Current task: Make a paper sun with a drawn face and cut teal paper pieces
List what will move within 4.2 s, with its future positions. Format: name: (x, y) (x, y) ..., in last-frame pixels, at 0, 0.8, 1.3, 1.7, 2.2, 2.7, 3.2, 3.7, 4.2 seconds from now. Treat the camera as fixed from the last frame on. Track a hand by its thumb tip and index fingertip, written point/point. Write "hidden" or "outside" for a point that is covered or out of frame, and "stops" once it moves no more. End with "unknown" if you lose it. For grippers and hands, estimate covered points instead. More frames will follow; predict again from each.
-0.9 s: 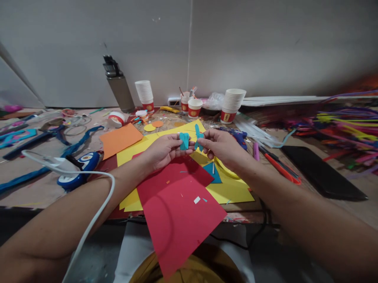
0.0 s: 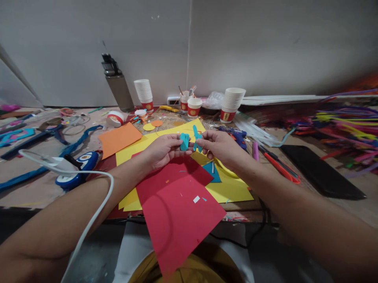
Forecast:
teal paper pieces: (185, 141) (190, 146) (191, 145) (189, 141) (183, 138) (180, 135) (165, 115) (176, 125) hidden
red and white paper cup: (194, 107) (194, 107) (194, 107) (194, 107) (194, 107) (194, 103) (175, 135) (179, 138) (180, 137)
left hand: (184, 142)/(190, 139) (193, 145)/(195, 145) (197, 147)/(198, 146) (196, 144)/(197, 144) (187, 137)/(189, 137) (184, 132)/(185, 134) (173, 116)/(176, 115) (181, 127)/(184, 127) (183, 132)/(186, 123)
right hand: (195, 141)/(200, 145) (191, 146)/(198, 150) (191, 150)/(197, 149) (190, 149)/(197, 148) (199, 110)/(198, 110) (191, 110)/(194, 109) (184, 142)/(183, 145) (188, 145)/(185, 151) (190, 144)/(186, 149)

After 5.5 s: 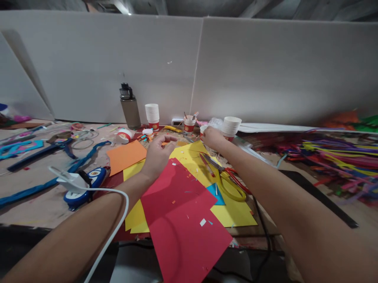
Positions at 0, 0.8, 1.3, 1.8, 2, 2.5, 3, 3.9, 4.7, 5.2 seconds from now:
yellow and red scissors: (224, 178) (224, 178) (224, 178) (224, 178) (224, 178) (225, 176) (216, 165) (184, 165) (177, 168) (166, 159)
left hand: (175, 142)/(177, 140) (173, 143)/(174, 140) (177, 148)/(178, 146) (179, 155)/(183, 154) (182, 159)/(187, 159) (184, 161)/(189, 161) (195, 158)/(197, 163) (184, 156)/(187, 159) (180, 160)/(180, 160) (169, 148)/(169, 150)
right hand: (202, 137)/(204, 136) (198, 134)/(198, 135) (201, 136)/(200, 132) (219, 155)/(216, 155) (218, 158)/(217, 161) (227, 183)/(223, 175) (217, 171)/(218, 159) (210, 172)/(206, 166) (261, 186)/(259, 183) (199, 155)/(197, 150)

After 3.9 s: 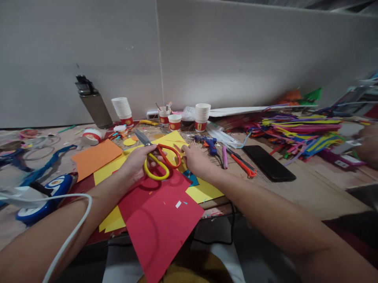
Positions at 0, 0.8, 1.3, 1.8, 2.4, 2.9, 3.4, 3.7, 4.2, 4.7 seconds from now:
yellow and red scissors: (157, 155) (151, 159) (139, 152) (131, 142) (129, 144) (128, 147) (134, 148) (135, 145) (135, 145) hidden
red paper sheets: (158, 215) (158, 215) (158, 215) (158, 215) (158, 215) (158, 215) (155, 213) (156, 213) (156, 210) (184, 214)
pink marker with red cap: (180, 152) hidden hidden hidden (225, 161) stops
left hand: (157, 146)/(159, 148) (155, 151)/(154, 151) (142, 141)/(142, 142) (130, 132)/(129, 134) (128, 132)/(128, 134) (125, 142)/(125, 139) (137, 148)/(127, 152) (142, 174)/(134, 164) (145, 171)/(147, 164) (131, 127)/(154, 147)
right hand: (186, 157)/(182, 153) (229, 161)/(227, 159) (173, 143)/(171, 139) unknown

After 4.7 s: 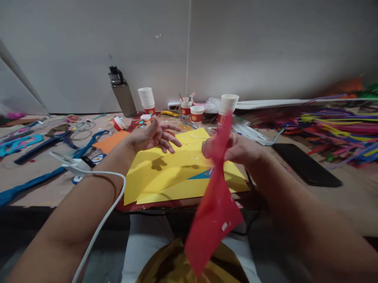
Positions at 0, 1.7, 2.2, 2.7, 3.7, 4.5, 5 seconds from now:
red paper sheets: (216, 200) hidden (162, 137) (163, 137) (166, 136) (147, 109) (147, 110)
right hand: (218, 159)/(209, 153) (192, 146)/(192, 145) (189, 155)/(189, 151) (197, 141)/(205, 130) (200, 138)/(202, 137) (191, 135)/(195, 134) (192, 132)/(195, 130)

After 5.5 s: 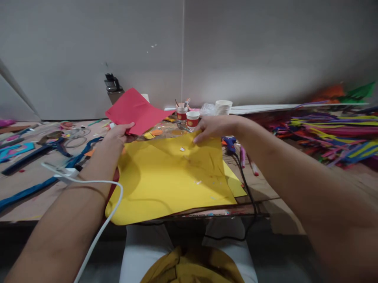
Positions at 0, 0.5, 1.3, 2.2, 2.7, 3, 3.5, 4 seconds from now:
red paper sheets: (136, 113) (139, 115) (140, 114) (143, 116) (144, 114) (144, 115) stops
bright yellow paper sheet: (170, 177) (169, 184) (174, 167) (174, 191) (169, 173) (166, 166) (178, 182) (177, 183)
pale yellow paper sheet: (235, 186) (235, 186) (235, 186) (235, 186) (235, 186) (235, 186) (226, 175) (219, 164)
left hand: (135, 124)/(133, 119) (138, 125)/(140, 126) (138, 124)/(136, 117) (140, 124)/(139, 118) (139, 124)/(137, 117) (140, 124)/(137, 117) (141, 125)/(139, 119) (141, 126)/(140, 119)
right hand: (195, 144)/(194, 143) (206, 142)/(204, 146) (195, 144)/(193, 142) (193, 148)/(189, 145) unknown

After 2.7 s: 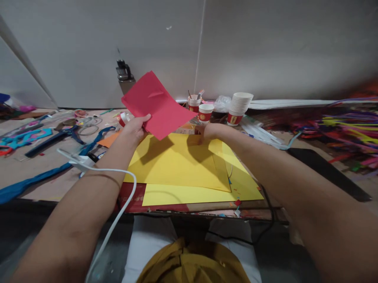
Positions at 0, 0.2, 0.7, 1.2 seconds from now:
bright yellow paper sheet: (178, 169) (176, 161) (187, 178) (186, 179)
pale yellow paper sheet: (201, 195) (201, 195) (244, 178) (236, 165)

